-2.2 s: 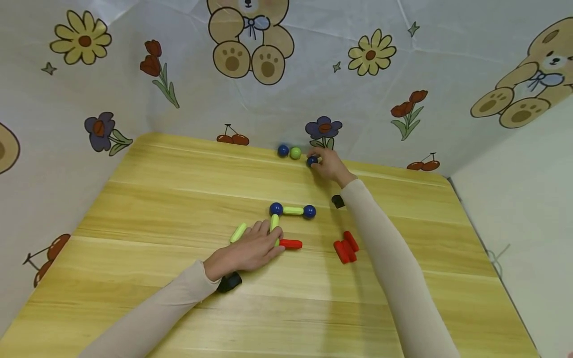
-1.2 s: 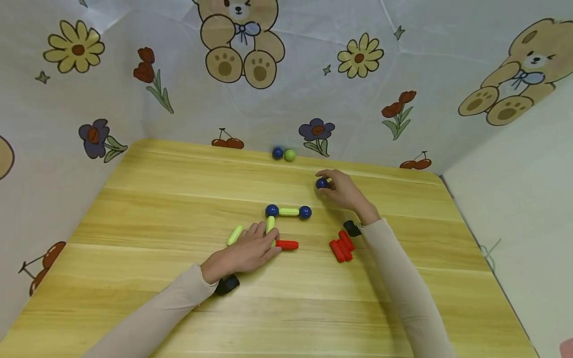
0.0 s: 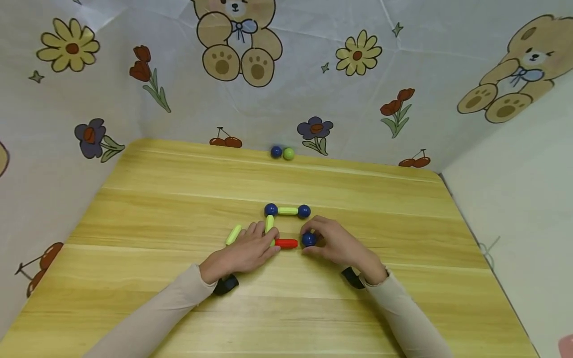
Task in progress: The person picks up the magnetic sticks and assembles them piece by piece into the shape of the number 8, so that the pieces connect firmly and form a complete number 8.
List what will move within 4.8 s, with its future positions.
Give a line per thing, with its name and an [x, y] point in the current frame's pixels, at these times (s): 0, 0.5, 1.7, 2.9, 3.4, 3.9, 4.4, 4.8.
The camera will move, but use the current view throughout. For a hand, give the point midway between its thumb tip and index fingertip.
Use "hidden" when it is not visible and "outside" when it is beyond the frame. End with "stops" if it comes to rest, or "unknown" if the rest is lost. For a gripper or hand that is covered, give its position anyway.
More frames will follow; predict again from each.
red magnetic stick: hidden hidden [335, 248] [330, 241] [320, 234] [309, 229] stops
right hand: [305, 245] [302, 249] [328, 245] [331, 245] [319, 236] [309, 230] stops

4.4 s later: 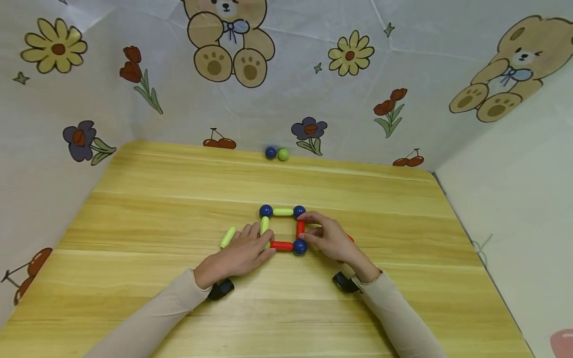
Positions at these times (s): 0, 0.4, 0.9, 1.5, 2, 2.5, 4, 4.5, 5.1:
light green magnetic stick: [227, 237] [227, 237] [227, 237] [227, 237] [227, 237] hidden [229, 235] [236, 238] [251, 250]
left hand: [276, 249] [276, 249] [275, 250] [275, 249] [276, 247] [273, 234] [236, 236] [245, 237] [259, 247]

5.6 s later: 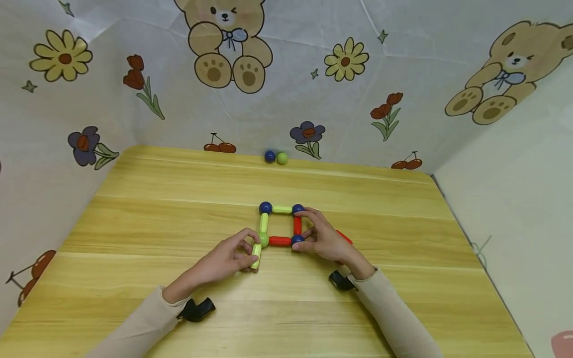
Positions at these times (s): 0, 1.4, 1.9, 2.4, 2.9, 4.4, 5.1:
blue magnetic ball: [270, 156] [270, 156] [270, 156] [270, 156] [270, 156] [247, 193] [246, 233]
left hand: [262, 254] [252, 225] [259, 175] [270, 155] [275, 154] [254, 194] [253, 234]

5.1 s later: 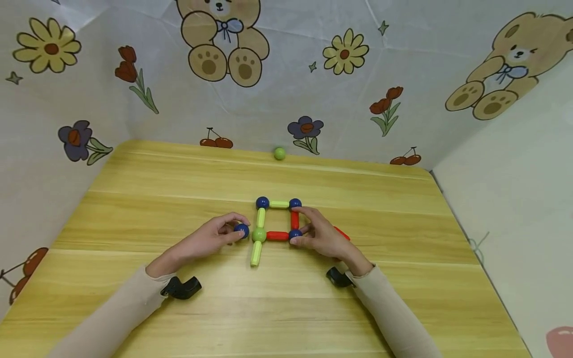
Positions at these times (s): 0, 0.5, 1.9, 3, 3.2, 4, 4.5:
blue magnetic ball: [242, 231] [240, 250] [256, 267] stops
red magnetic stick: hidden [337, 256] [337, 256] [336, 247] [337, 249] [327, 250] [309, 246]
left hand: [249, 231] [247, 253] [265, 267] stops
right hand: [295, 226] [295, 220] [296, 219] [336, 249] [337, 253] [329, 256] [310, 253]

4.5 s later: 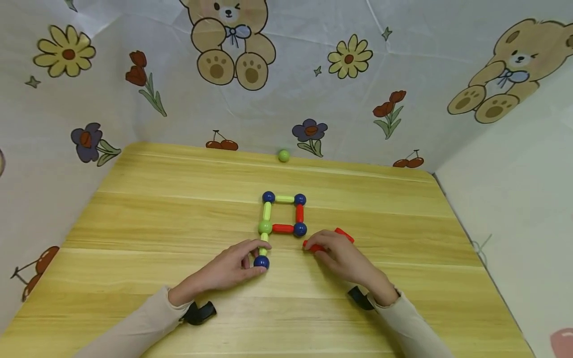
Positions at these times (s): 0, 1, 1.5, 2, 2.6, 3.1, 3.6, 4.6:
red magnetic stick: [313, 247] [285, 258] [280, 263] stops
green magnetic ball: [284, 155] [284, 155] [284, 155] [284, 155] [284, 155] [284, 155] [282, 155] [299, 175]
right hand: [315, 253] [286, 263] [282, 266] [285, 264] [300, 202] [292, 158] [287, 156] [299, 178]

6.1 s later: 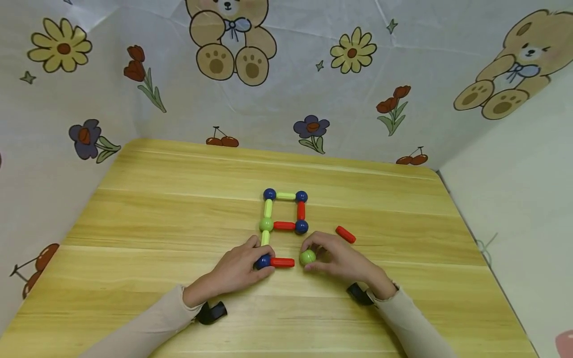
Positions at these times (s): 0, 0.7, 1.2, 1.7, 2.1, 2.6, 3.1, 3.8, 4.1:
red magnetic stick: [346, 235] [346, 235] [346, 235] [344, 233] [343, 232] [343, 233] [345, 235] [329, 241] [319, 243]
right hand: [307, 262] [303, 267] [303, 267] [317, 253] [341, 234] [345, 235] [342, 238] [326, 242] [317, 245]

